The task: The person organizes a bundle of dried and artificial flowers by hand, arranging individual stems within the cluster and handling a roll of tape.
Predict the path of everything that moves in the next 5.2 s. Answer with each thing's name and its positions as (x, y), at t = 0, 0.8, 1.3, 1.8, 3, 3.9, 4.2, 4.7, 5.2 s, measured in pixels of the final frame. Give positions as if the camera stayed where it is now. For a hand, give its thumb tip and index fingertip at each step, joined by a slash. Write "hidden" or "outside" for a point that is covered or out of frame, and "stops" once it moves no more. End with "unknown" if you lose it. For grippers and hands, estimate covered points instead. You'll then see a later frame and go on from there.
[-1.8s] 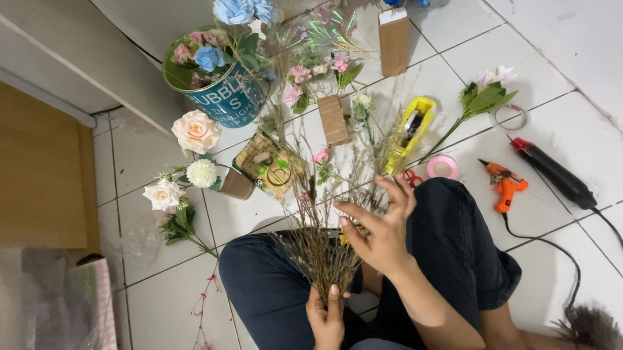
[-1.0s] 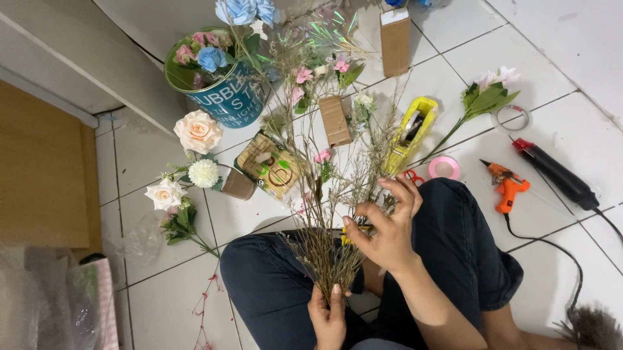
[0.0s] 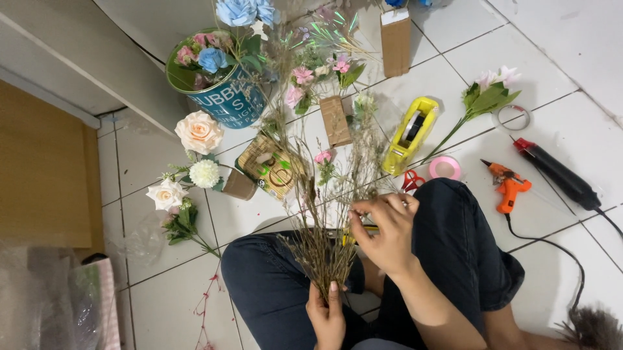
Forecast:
bundle of dried flower stems: (326, 224) (324, 221) (328, 213) (330, 210) (330, 217) stops
left hand: (332, 283)/(336, 283) (332, 281)/(336, 277) (336, 280)/(338, 273) (339, 280)/(342, 275) (338, 285)/(336, 276) (328, 283)/(333, 275) (327, 285)/(327, 272) (329, 284)/(327, 275) (334, 285)/(325, 271)
right hand: (353, 209)/(354, 211) (338, 226)/(336, 220) (326, 247)/(312, 231) (327, 249)/(313, 230) (346, 212)/(347, 204) (342, 217)/(344, 218) (343, 218)/(338, 219) (341, 216)/(334, 216) (334, 226)/(334, 222)

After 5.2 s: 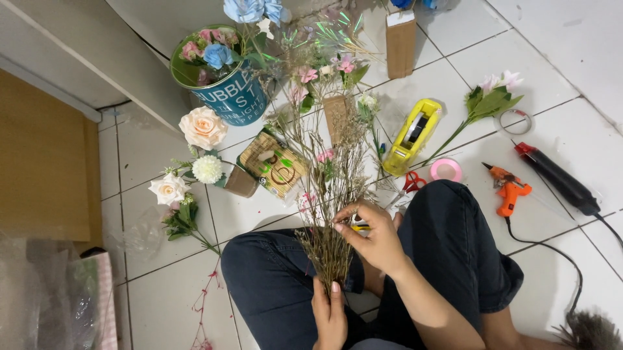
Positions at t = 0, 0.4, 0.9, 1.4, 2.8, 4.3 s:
bundle of dried flower stems: (327, 216) (323, 216) (322, 216) (323, 216) (300, 217) (305, 215)
right hand: (336, 224)/(336, 220) (336, 229)/(336, 227) (337, 230)/(337, 228) (343, 221)/(339, 216) (332, 234)/(346, 183) (329, 231)/(334, 227)

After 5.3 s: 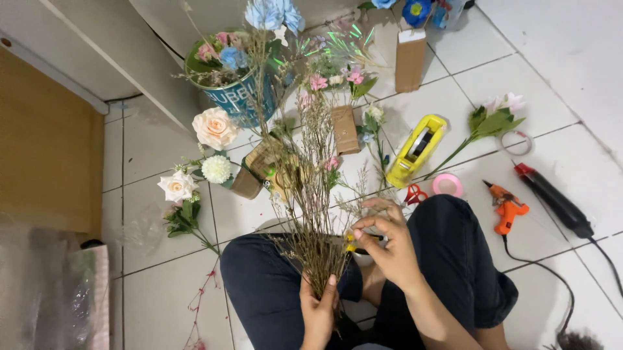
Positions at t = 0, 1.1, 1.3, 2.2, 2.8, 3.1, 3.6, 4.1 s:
bundle of dried flower stems: (311, 209) (292, 142) (285, 139) (278, 146) (300, 153) (306, 159) (291, 161) (286, 166)
left hand: (333, 276)/(324, 266) (303, 217)/(300, 217) (298, 208)/(294, 204) (288, 208)/(277, 207) (305, 218)/(305, 218) (309, 224)/(310, 222) (300, 225)/(303, 221) (303, 229)/(297, 222)
right hand: (357, 230)/(355, 230) (324, 165)/(311, 163) (323, 159)/(313, 163) (305, 188)/(301, 182) (319, 195)/(317, 194) (375, 171)/(370, 163) (397, 160)/(399, 156) (389, 160)/(400, 145)

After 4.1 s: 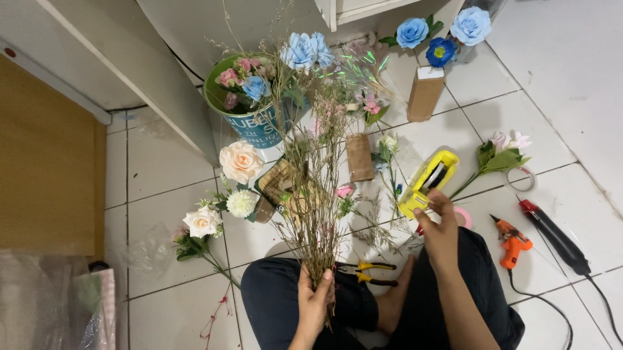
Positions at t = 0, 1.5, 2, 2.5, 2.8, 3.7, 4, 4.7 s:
bundle of dried flower stems: (312, 206) (355, 205) (343, 207) (338, 207) (348, 204) stops
left hand: (329, 272)/(323, 263) (345, 288)/(333, 279) (348, 287)/(339, 276) (347, 285)/(336, 269) (345, 284)/(334, 282) (341, 283)/(331, 278) (341, 283)/(332, 278) (346, 280)/(337, 278)
right hand: (418, 211)/(429, 198) (366, 233)/(362, 221) (366, 231)/(361, 233) (376, 238)/(371, 236) (375, 236)/(370, 235) (365, 232)/(361, 225) (366, 234)/(357, 225) (362, 238)/(362, 233)

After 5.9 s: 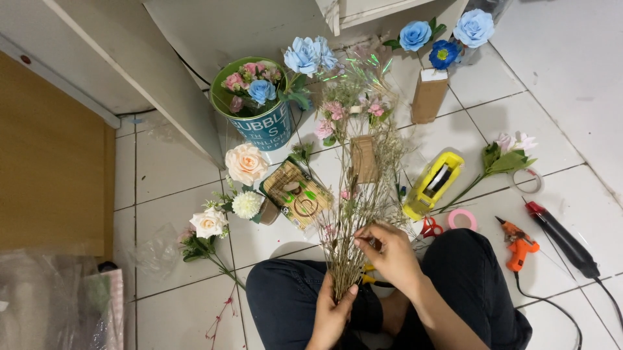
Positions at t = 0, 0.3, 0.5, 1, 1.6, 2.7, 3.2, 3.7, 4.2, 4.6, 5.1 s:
bundle of dried flower stems: (351, 209) (347, 209) (343, 209) (330, 208) (346, 208) (350, 202) (310, 204) (303, 207) (315, 210) (336, 213) (334, 212)
left hand: (355, 285)/(348, 269) (349, 283)/(346, 282) (348, 284)/(343, 284) (340, 281)/(328, 266) (344, 282)/(342, 280) (335, 279)/(332, 273) (317, 276)/(311, 268) (315, 270)/(314, 271) (322, 278)/(320, 269) (335, 285)/(333, 275) (337, 281)/(335, 280)
right hand: (356, 243)/(355, 237) (355, 239)/(353, 239) (347, 243)/(347, 243) (344, 252)/(338, 249) (360, 231)/(353, 233) (359, 237)/(361, 251) (381, 228)/(374, 233) (382, 232)/(378, 224) (389, 215)/(391, 196) (364, 222)/(362, 208) (359, 230)/(360, 231)

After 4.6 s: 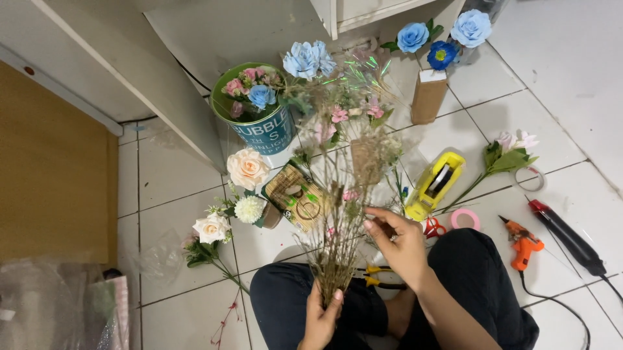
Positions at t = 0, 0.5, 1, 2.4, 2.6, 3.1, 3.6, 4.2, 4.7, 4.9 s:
bundle of dried flower stems: (339, 216) (337, 215) (338, 215) (342, 215) (342, 217) (334, 222) (328, 222) (330, 227) (338, 228) (344, 228)
left hand: (340, 288)/(338, 278) (342, 284)/(340, 283) (345, 285)/(344, 285) (348, 291)/(346, 279) (345, 291)/(347, 291) (341, 288)/(344, 300) (335, 285)/(343, 299) (337, 290)/(344, 308) stops
right hand: (367, 225)/(365, 210) (362, 233)/(363, 234) (368, 230)/(361, 229) (345, 259)/(340, 225) (365, 239)/(358, 218) (377, 225)/(375, 219) (383, 226)/(385, 216) (390, 221)/(395, 209) (385, 222)/(428, 212) (391, 223)/(438, 224)

